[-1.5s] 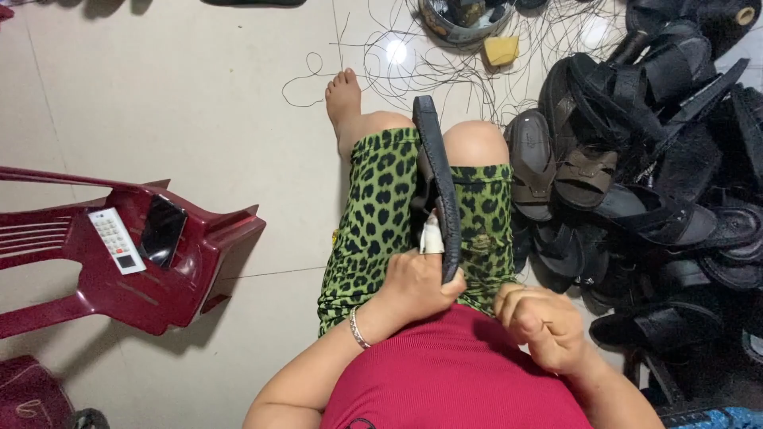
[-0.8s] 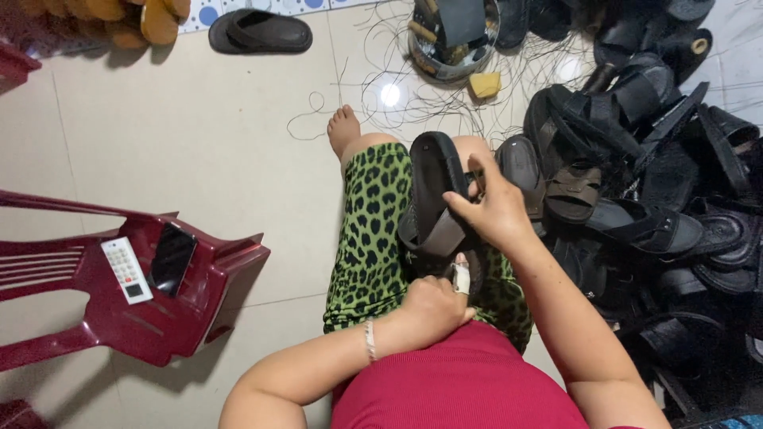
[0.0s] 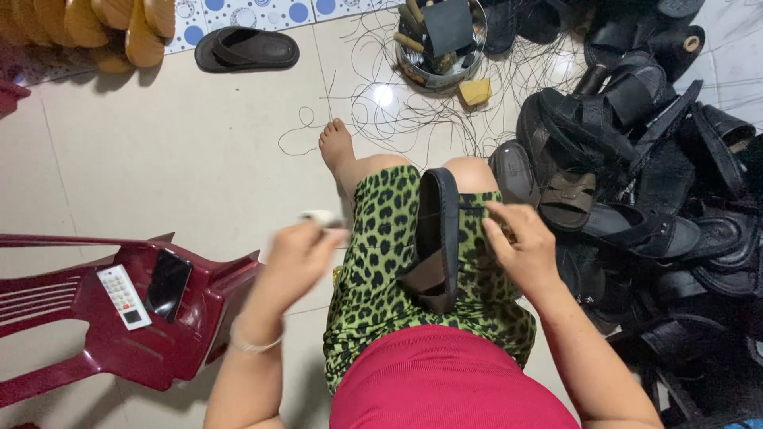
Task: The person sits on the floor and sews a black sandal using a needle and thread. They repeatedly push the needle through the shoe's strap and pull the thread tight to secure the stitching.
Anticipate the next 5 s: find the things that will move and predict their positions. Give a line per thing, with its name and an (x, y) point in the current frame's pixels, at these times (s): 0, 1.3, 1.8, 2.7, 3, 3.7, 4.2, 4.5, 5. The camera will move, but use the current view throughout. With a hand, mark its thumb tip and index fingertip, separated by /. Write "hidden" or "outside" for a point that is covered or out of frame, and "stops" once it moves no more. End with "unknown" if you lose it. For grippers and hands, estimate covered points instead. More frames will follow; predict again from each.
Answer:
black sandal with brown straps: (435, 241) (435, 232) (433, 232) (412, 226) (415, 229) (418, 223) (426, 218) (426, 211) (431, 210)
sewing awl needle: (491, 216) (477, 219) (475, 341) (448, 215) (441, 213) (440, 211) (439, 206) (443, 204) (466, 217)
black sewing thread: (393, 213) hidden hidden (409, 217) (409, 217) (416, 209) (421, 203) (424, 196) (437, 216)
left hand: (348, 231)/(342, 242) (452, 239)/(423, 242) (439, 251)/(438, 224) (418, 195)/(418, 163) (426, 199)/(418, 178) (425, 195)/(397, 196) (419, 212)/(406, 226) (434, 231)/(435, 221) (428, 201)/(431, 181)
right hand: (486, 221)/(488, 203) (462, 214)/(458, 209) (450, 361)/(452, 368) (470, 228)/(453, 209) (463, 222)/(438, 207) (442, 215)/(449, 212) (448, 208)/(460, 216) (450, 213)/(460, 209) (501, 233)/(460, 200)

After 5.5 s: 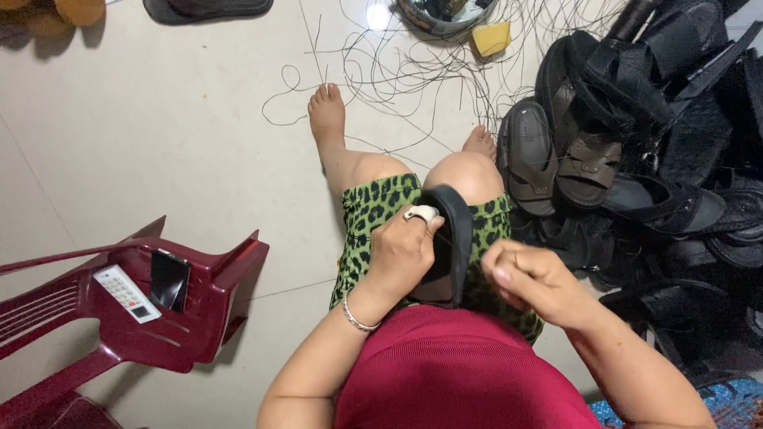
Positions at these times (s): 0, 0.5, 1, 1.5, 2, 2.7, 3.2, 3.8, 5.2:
sewing awl needle: (483, 248) (481, 254) (479, 260) (483, 255) (488, 250) (478, 240) (459, 228) (471, 235) hidden
black sewing thread: (467, 240) (484, 240) (387, 196) (381, 217) (378, 231) (436, 240) hidden hidden (457, 273)
left hand: (440, 216)/(422, 238) (413, 259)/(423, 223) (319, 150)/(359, 114) (412, 211)/(418, 221) (314, 199)/(294, 198) (457, 220)/(463, 187) (460, 216)/(461, 182) (448, 263)/(447, 265) (434, 264)/(446, 265)
right hand: (495, 272)/(502, 302) (587, 193)/(606, 191) (477, 270)/(471, 256) (510, 230)/(495, 254) (507, 262)/(485, 238) (510, 251)/(478, 234) (477, 240)/(472, 231) (482, 240)/(476, 216) (500, 234)/(497, 233)

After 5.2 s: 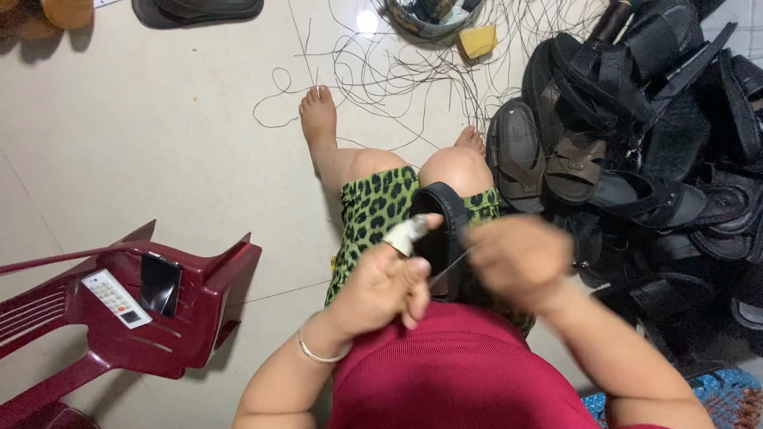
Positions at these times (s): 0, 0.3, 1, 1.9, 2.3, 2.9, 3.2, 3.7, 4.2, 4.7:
sewing awl needle: hidden hidden hidden (468, 229) (451, 222) (466, 223) (467, 226) (552, 235) hidden hidden
black sewing thread: (449, 266) (430, 234) (430, 210) hidden hidden (432, 226) (444, 222) (438, 227) (435, 232) (451, 227)
left hand: (427, 255)/(438, 257) (397, 266)/(406, 276) (369, 190)/(360, 188) (455, 252)/(439, 179) (456, 245)/(436, 175) (440, 274)/(417, 287) (431, 235)/(432, 227) (424, 217)/(425, 209) (396, 207)/(398, 207) (391, 261)/(374, 281)
right hand: (490, 227)/(487, 226) (699, 150)/(716, 127) (505, 199)/(496, 229) (503, 241)/(473, 226) (466, 227)/(463, 218) (473, 229)/(463, 206) (473, 230)/(466, 212) (551, 244)/(526, 217) (513, 270)/(480, 261) (700, 131)/(709, 125)

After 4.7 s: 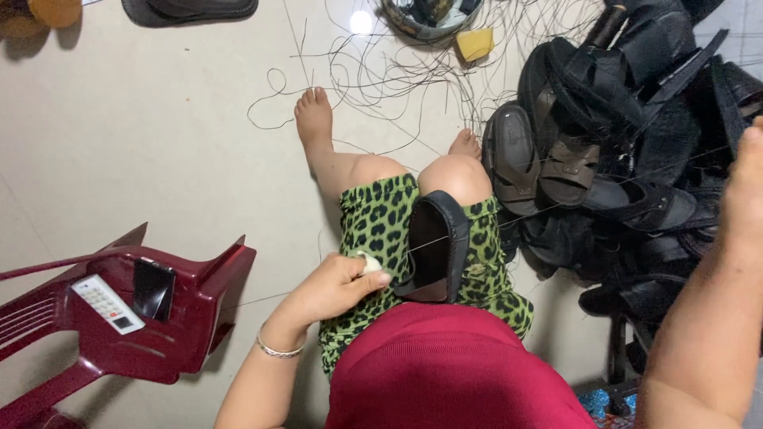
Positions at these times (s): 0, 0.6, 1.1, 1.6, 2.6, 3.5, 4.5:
sewing awl needle: hidden hidden (556, 212) (469, 241) (466, 234) (464, 236) (546, 229)
black sewing thread: (447, 237) (373, 192) (427, 239) (432, 237) hidden hidden (445, 235)
left hand: (387, 271)/(370, 290) (265, 114)/(303, 117) (282, 193)/(304, 195) (442, 252)/(417, 183) (448, 251)/(430, 250) (441, 239)/(435, 232) (430, 234)/(434, 219)
right hand: (690, 149)/(698, 143) (521, 200)/(508, 242) (531, 235)/(529, 166) (500, 259)/(470, 233) (475, 237)/(492, 240) (473, 245)/(466, 226) (557, 248)/(515, 213)

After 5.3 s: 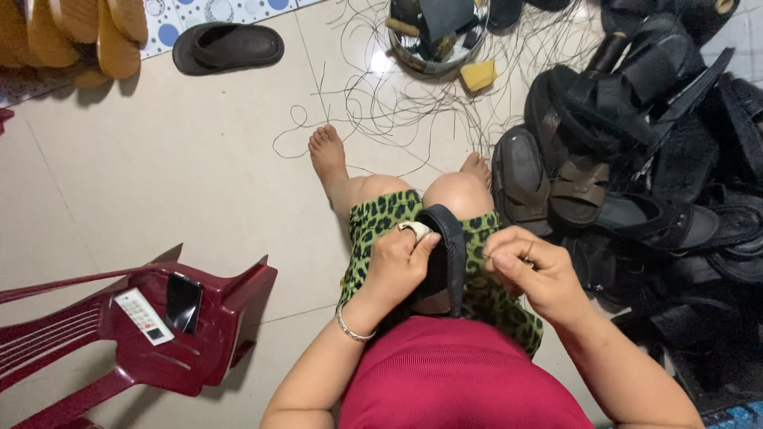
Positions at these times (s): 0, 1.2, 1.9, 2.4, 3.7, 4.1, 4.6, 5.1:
sewing awl needle: (527, 256) hidden (515, 211) (466, 241) (457, 234) (536, 242) hidden hidden
black sewing thread: (479, 257) (425, 190) (423, 240) (426, 243) hidden (433, 240) hidden hidden
left hand: (437, 236)/(417, 252) (288, 178)/(317, 156) (386, 245)/(380, 247) (400, 229)/(373, 190) (433, 242)/(434, 235) (419, 227)/(419, 215) (416, 246)/(417, 228) (421, 281)/(425, 303)
right hand: (490, 267)/(486, 277) (477, 269)/(474, 270) (489, 241)/(477, 190) (490, 259)/(460, 236) (469, 237)/(461, 225) (538, 250)/(510, 228) (462, 265)/(439, 256) (587, 167)/(592, 144)

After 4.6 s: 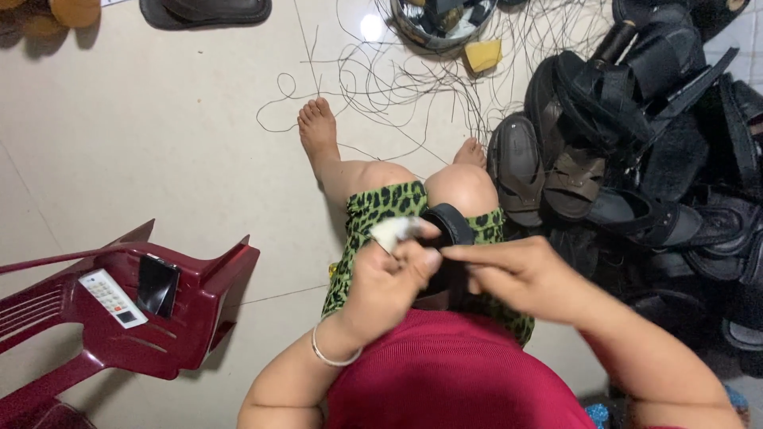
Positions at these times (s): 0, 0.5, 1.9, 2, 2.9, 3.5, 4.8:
black sandal with brown straps: (445, 256) (445, 256) (452, 280) (472, 288) (451, 262) (457, 253) (462, 261)
sewing awl needle: hidden hidden (500, 282) (507, 299) (481, 275) (487, 268) (558, 287)
left hand: (426, 248)/(427, 228) (428, 284)/(429, 305) (400, 257)/(357, 230) (464, 302)/(442, 276) (459, 293)/(445, 220) (465, 282)/(456, 217) (453, 259)/(457, 247)
right hand: (472, 270)/(450, 259) (603, 169)/(612, 146) (479, 269)/(487, 226) (484, 277)/(500, 245) (505, 292)/(483, 267) (509, 279)/(485, 264) (564, 302)/(534, 255)

